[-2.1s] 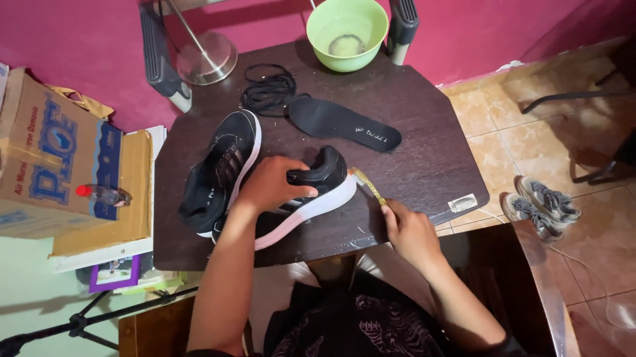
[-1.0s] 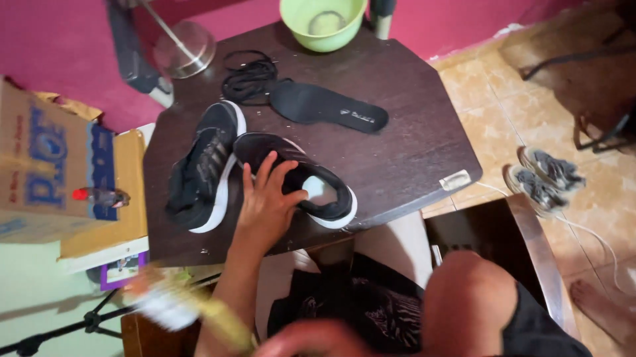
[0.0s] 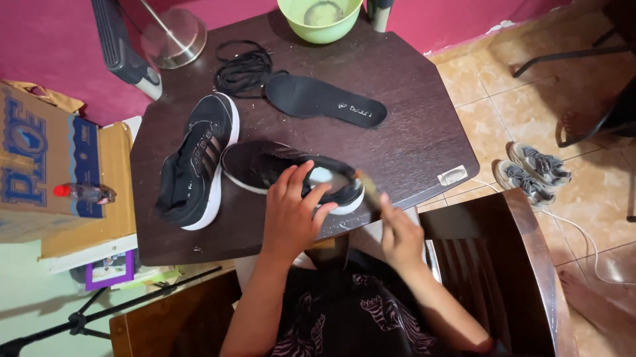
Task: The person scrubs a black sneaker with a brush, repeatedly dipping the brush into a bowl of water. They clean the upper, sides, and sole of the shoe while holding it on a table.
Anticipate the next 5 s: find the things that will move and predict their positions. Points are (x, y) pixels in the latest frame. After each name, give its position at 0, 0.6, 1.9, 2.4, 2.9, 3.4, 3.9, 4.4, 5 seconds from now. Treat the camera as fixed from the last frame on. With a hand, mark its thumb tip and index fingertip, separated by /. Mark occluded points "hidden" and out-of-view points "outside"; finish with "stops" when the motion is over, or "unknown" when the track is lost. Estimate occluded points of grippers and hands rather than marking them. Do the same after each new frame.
yellow toothbrush: (375, 196) (355, 196) (345, 186) (352, 178) (355, 176) (346, 187) (367, 161) (365, 159) (356, 172)
left hand: (336, 204)/(327, 186) (324, 191)/(314, 170) (312, 190)/(271, 172) (312, 192)/(275, 181) (313, 192)/(273, 179) (310, 188)/(260, 176) (311, 189)/(275, 167) (311, 189)/(284, 167) (312, 189)/(284, 167)
right hand: (388, 219)/(382, 200) (375, 222)/(364, 200) (365, 224)/(354, 209) (372, 220)/(362, 193) (381, 212)/(365, 182) (374, 222)/(360, 194) (377, 196)/(375, 168) (371, 204)/(370, 170) (350, 219)/(354, 175)

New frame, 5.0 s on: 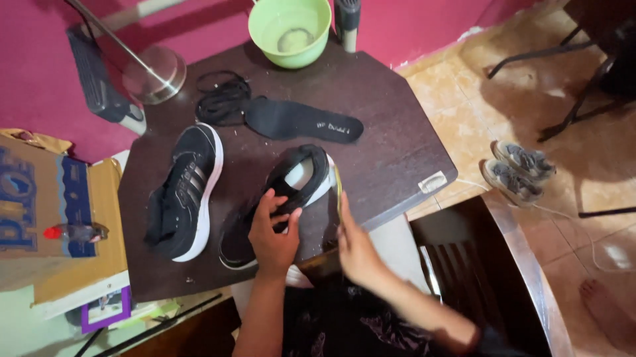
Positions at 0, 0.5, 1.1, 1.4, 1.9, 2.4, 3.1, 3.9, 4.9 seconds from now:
black sneaker with white sole: (278, 204) (279, 204) (283, 194) (278, 197) (274, 193) (279, 203) (268, 210) (289, 196) (279, 205)
yellow toothbrush: (339, 188) (317, 210) (407, 129) (339, 36) (313, 40) (318, 26) (318, 23) (324, 20) (300, 224)
left hand: (298, 209)/(269, 190) (300, 207)/(272, 189) (273, 213)/(287, 210) (293, 229)/(304, 218) (342, 224)/(330, 221) (262, 239)/(268, 229) (235, 250)/(249, 238) (285, 219)/(294, 219) (216, 244)/(235, 251)
right hand: (337, 235)/(338, 192) (321, 256)/(320, 217) (397, 167)/(410, 136) (359, 60)/(347, 40) (325, 34)/(328, 32) (339, 43)/(327, 27) (336, 46)/(325, 23) (340, 46)/(327, 24) (336, 237)/(316, 229)

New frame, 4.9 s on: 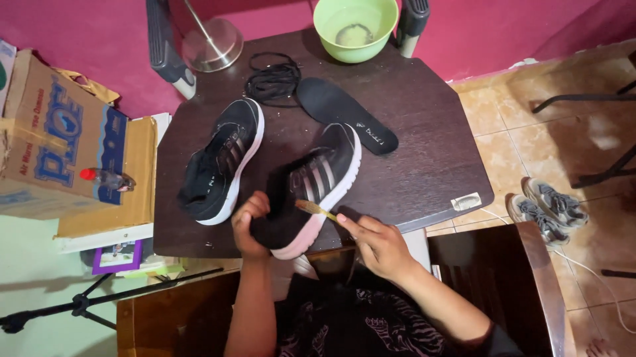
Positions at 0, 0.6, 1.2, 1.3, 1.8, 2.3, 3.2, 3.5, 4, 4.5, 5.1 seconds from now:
yellow toothbrush: (326, 213) (363, 177) (334, 222) (339, 209) (360, 179) (351, 205) (338, 203) (346, 194) (328, 206) (315, 225) (333, 204)
left hand: (244, 215)/(259, 226) (243, 219)/(257, 229) (242, 218)/(256, 228) (242, 217)/(256, 227) (249, 221)/(259, 229) (264, 223)/(268, 231) (265, 223)/(271, 231) (266, 222)/(270, 229) (265, 217)/(270, 225) (255, 213)/(265, 220) (255, 211)/(264, 220)
right hand: (358, 233)/(341, 222) (383, 214)/(366, 193) (361, 248)/(346, 237) (366, 237)/(350, 220) (387, 213)/(370, 189) (389, 239)/(366, 211) (381, 212)/(366, 191) (370, 227)/(357, 219) (355, 240)/(339, 230) (343, 249)/(333, 250) (359, 232)/(342, 212)

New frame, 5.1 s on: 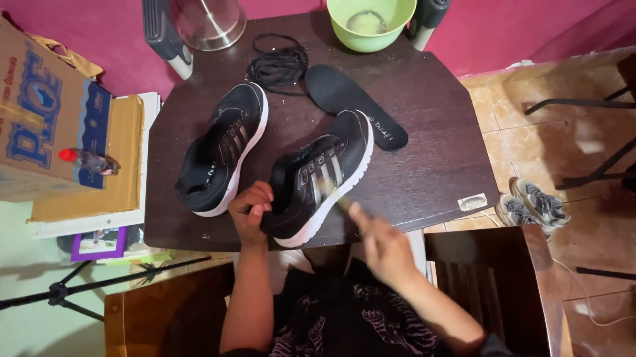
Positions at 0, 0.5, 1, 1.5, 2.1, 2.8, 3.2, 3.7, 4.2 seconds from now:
yellow toothbrush: (341, 199) (324, 224) (259, 264) (133, 342) (384, 15) (388, 6) (393, 4) outside (386, 25)
left hand: (260, 204)/(268, 213) (254, 199)/(264, 209) (252, 198)/(261, 208) (254, 202)/(264, 210) (268, 220)/(268, 207) (276, 216)/(269, 205) stops
right hand: (366, 229)/(350, 208) (358, 240)/(345, 237) unknown

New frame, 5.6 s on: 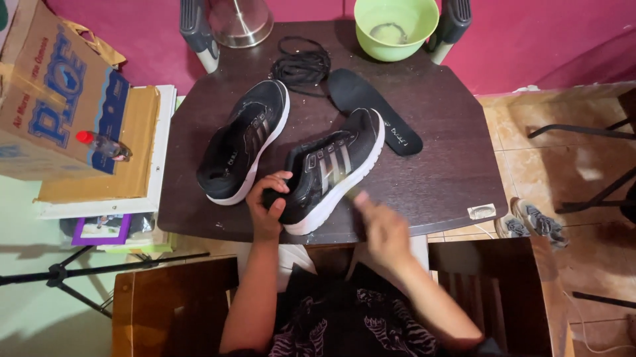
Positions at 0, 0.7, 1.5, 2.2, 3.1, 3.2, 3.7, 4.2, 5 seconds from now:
yellow toothbrush: (350, 191) (383, 160) (350, 167) (342, 186) (324, 220) (347, 192) (350, 182) (349, 182) (364, 160)
left hand: (284, 199)/(284, 192) (292, 205)/(287, 197) (293, 205)/(288, 198) (278, 202)/(288, 195) (265, 188)/(280, 194) stops
right hand: (371, 215)/(358, 210) (394, 206)/(389, 207) (371, 211)/(364, 214) (368, 225)/(351, 217) (364, 234)/(346, 225) (372, 223)/(354, 209) (369, 211)/(353, 202) (373, 204)/(358, 195) (393, 152)/(370, 153)

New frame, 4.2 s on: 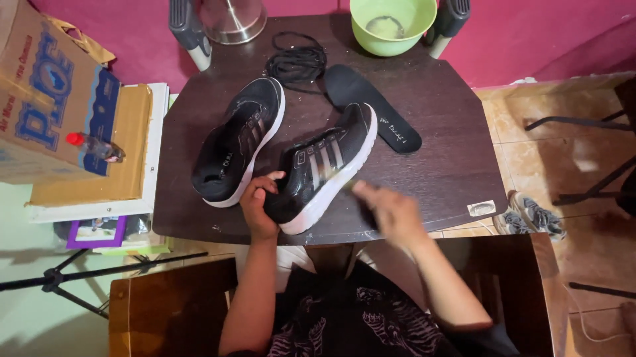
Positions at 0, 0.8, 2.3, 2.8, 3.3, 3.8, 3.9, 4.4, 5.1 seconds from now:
yellow toothbrush: (348, 182) (363, 160) (360, 159) (375, 143) (323, 214) (332, 211) (350, 189) (343, 185) (358, 184)
left hand: (259, 187)/(273, 193) (262, 189)/(277, 194) (269, 194)/(281, 199) (278, 203)/(286, 204) (266, 187)/(279, 196) (268, 196)/(284, 197) (260, 192)/(284, 198) (266, 195)/(287, 200) (267, 194)/(285, 198)
right hand: (373, 205)/(357, 196) (392, 151)/(369, 153) (387, 199)/(366, 183) (392, 189)/(390, 184) (361, 218)/(343, 208) (365, 225)/(347, 217) (370, 217)/(353, 205) (378, 214)/(356, 201) (388, 200)/(372, 190)

